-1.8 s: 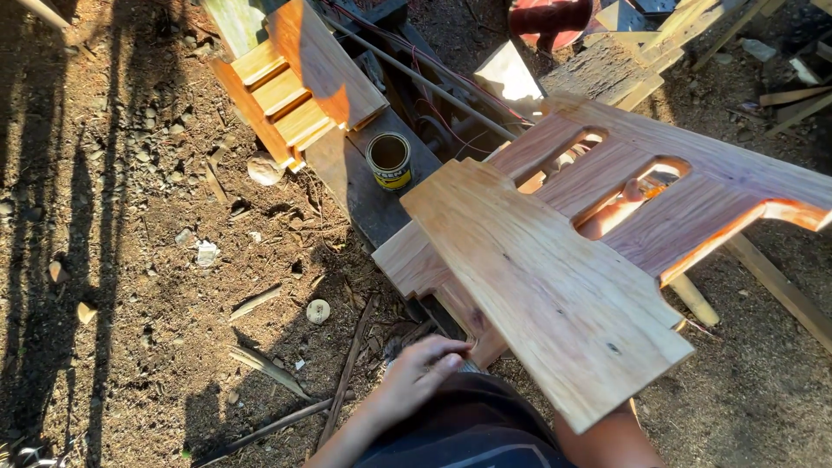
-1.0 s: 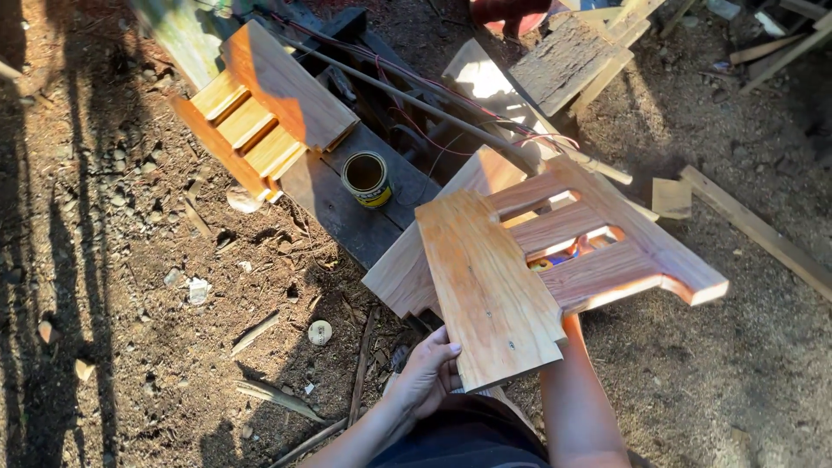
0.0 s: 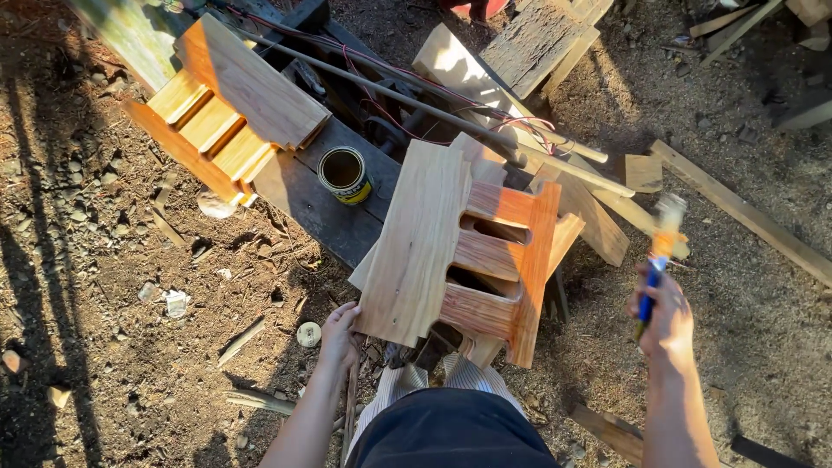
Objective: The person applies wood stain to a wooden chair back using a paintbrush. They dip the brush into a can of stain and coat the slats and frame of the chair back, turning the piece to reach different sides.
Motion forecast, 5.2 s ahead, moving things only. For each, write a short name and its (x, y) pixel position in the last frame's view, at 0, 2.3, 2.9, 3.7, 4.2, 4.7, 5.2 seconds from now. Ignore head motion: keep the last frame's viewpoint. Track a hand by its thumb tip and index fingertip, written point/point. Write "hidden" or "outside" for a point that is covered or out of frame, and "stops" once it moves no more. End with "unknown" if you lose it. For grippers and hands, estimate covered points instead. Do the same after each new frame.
slatted wooden chair back: (455, 254) (484, 246) stops
blue-handled paintbrush: (658, 264) (359, 165) (375, 159) (379, 163) (343, 162) (345, 162) (441, 132)
right hand: (656, 284)/(642, 272) (357, 160)/(362, 154) (387, 147)/(387, 143) (394, 150)/(395, 148) (335, 158)/(339, 152) (335, 154)/(340, 149) (480, 114)/(474, 120)

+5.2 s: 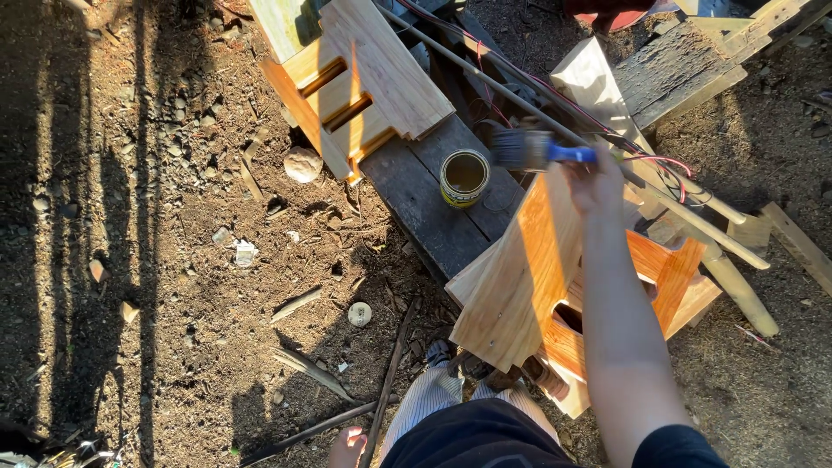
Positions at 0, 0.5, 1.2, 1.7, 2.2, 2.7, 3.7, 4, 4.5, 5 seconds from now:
slatted wooden chair back: (566, 286) (566, 286) (543, 286) (541, 260) (587, 249) (628, 284) (661, 302) (666, 311) (650, 312) (663, 301)
blue-handled paintbrush: (553, 152) (580, 230) (602, 273) (648, 298) (701, 324) (744, 303) (639, 380) (639, 378) (829, 309) (666, 428)
left hand: (367, 430)/(360, 424) (378, 397)/(374, 390) (442, 337)/(436, 327) (425, 259)/(416, 248) (463, 269)/(456, 244) (503, 338)/(502, 321) (512, 341)/(518, 308) (514, 348)/(531, 313) (512, 347)/(522, 308) (513, 340)/(521, 300)
right hand: (603, 144)/(593, 149) (606, 216)/(592, 216) (637, 260)/(612, 255) (680, 293)/(662, 284) (744, 320)/(719, 311) (794, 289)/(794, 273) (665, 389)/(674, 373) (663, 390)/(669, 374) outside (651, 439)/(690, 459)

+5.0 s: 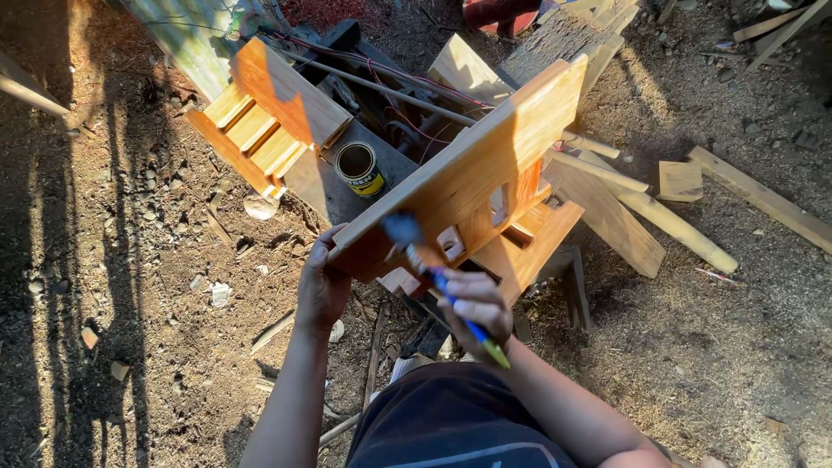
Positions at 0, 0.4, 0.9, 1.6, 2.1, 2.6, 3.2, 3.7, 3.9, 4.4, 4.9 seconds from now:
blue-handled paintbrush: (442, 283) (496, 246) (479, 255) (602, 155) (595, 139) (567, 156) (552, 172) (413, 278) (392, 309) (455, 288) (574, 195)
left hand: (321, 249)/(345, 226) (334, 255)/(354, 231) (335, 252)/(354, 229) (327, 253)/(345, 231) (324, 254)/(342, 232) (325, 255)/(334, 242) (299, 257)/(327, 249) (278, 259)/(336, 245) (273, 259)/(332, 242) (272, 265)/(334, 242) (262, 270)/(321, 238)
right hand: (440, 301)/(461, 303) (502, 263)/(524, 256) (488, 271)/(501, 264) (590, 178)/(598, 185) (590, 159)/(597, 162) (571, 166)/(584, 168) (552, 186)/(557, 190) (418, 310)/(411, 301) (405, 338)/(399, 334) (471, 301)/(477, 298) (564, 210)/(571, 208)

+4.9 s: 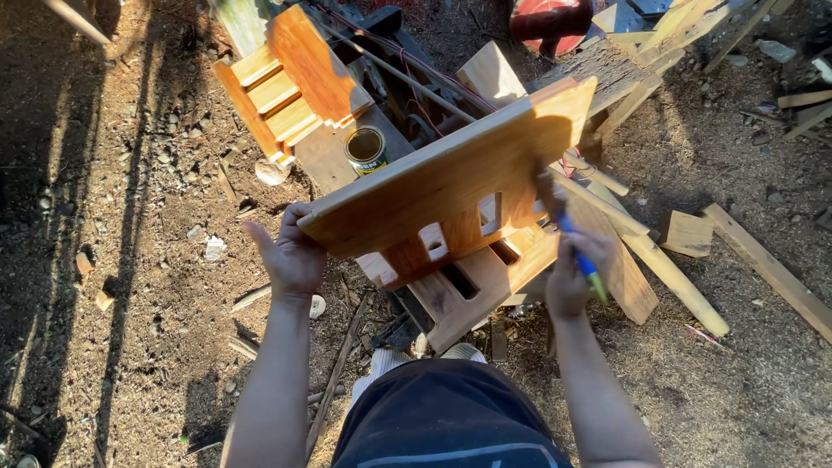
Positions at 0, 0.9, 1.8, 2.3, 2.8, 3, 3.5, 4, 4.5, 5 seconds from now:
blue-handled paintbrush: (567, 227) (633, 227) (593, 179) (595, 179) (577, 187) (586, 182) (580, 183) (579, 193) (573, 228) (573, 244)
left hand: (240, 226)/(307, 209) (226, 228)/(292, 207) (245, 270)/(284, 215) (283, 317)/(274, 250) (278, 313)/(283, 249) (279, 312)/(285, 248) (278, 311)/(283, 249) (280, 313)/(283, 250) (280, 310)/(285, 248) (277, 305)/(283, 244)
right hand: (553, 240)/(561, 240) (660, 226)/(665, 230) (608, 158)/(613, 158) (612, 154)/(616, 155) (587, 168)/(597, 167) (598, 164)/(608, 163) (586, 167)/(602, 161) (598, 174)/(613, 173) (590, 220)/(607, 220) (592, 240)/(604, 244)

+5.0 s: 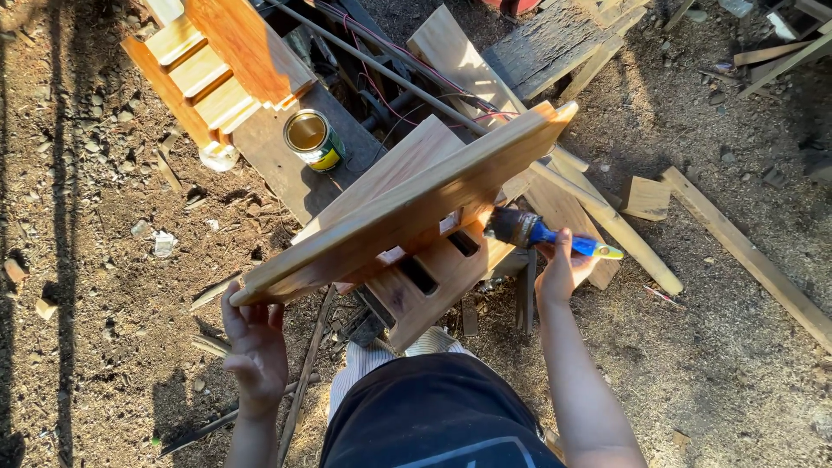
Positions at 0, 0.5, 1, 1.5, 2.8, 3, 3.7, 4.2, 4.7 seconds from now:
slatted wooden chair back: (410, 218) (406, 219) (403, 219) (407, 219) (409, 219) (406, 217) (383, 219) stops
blue-handled paintbrush: (546, 235) (493, 262) (467, 242) (473, 247) (463, 244) (467, 244) (399, 293) (401, 283) (416, 287)
left hand: (226, 361)/(229, 278) (223, 359)/(231, 276) (227, 357)/(232, 277) (231, 355)/(235, 278) (229, 354)/(240, 275) (224, 353)/(238, 275) (204, 358)/(221, 274) stops
right hand: (565, 231)/(577, 234) (497, 262)/(506, 256) (470, 244)/(477, 239) (468, 248)/(474, 242) (459, 252)/(464, 243) (465, 248)/(469, 239) (392, 297)/(398, 291) (398, 292)/(401, 284) (413, 287)/(417, 280)

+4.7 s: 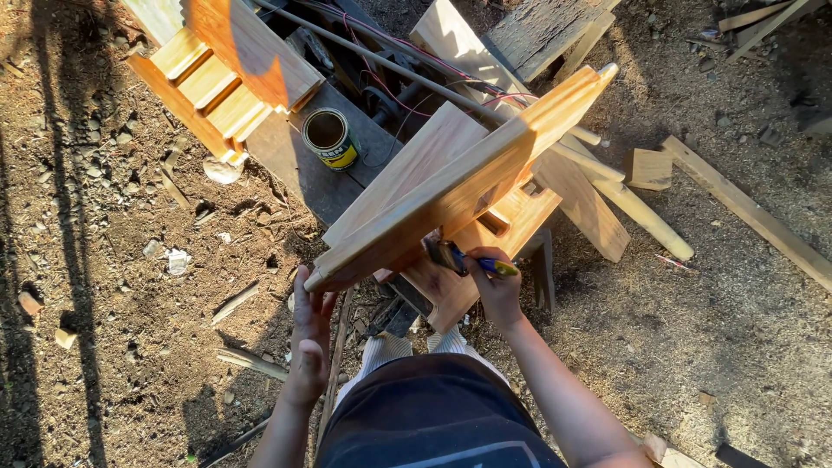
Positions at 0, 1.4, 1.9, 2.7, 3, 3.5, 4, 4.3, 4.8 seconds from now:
slatted wooden chair back: (455, 195) (449, 193) (438, 193) (408, 193) (402, 194) (401, 193) (398, 196) (401, 194) (407, 193)
blue-handled paintbrush: (468, 263) (449, 267) (448, 275) (352, 299) (352, 299) (342, 303) (342, 310) (346, 306) (429, 293)
left hand: (306, 344)/(301, 266) (316, 292)/(310, 268) (305, 287)/(299, 268) (292, 283)/(282, 261) (288, 281)/(278, 259) stops
right hand: (465, 263)/(469, 255) (443, 277)/(446, 269) (444, 283)/(447, 276) (347, 328)/(336, 313) (341, 327)/(334, 315) (336, 328)/(327, 319) (334, 337)/(326, 324) (341, 326)/(332, 316) (418, 293)/(420, 288)

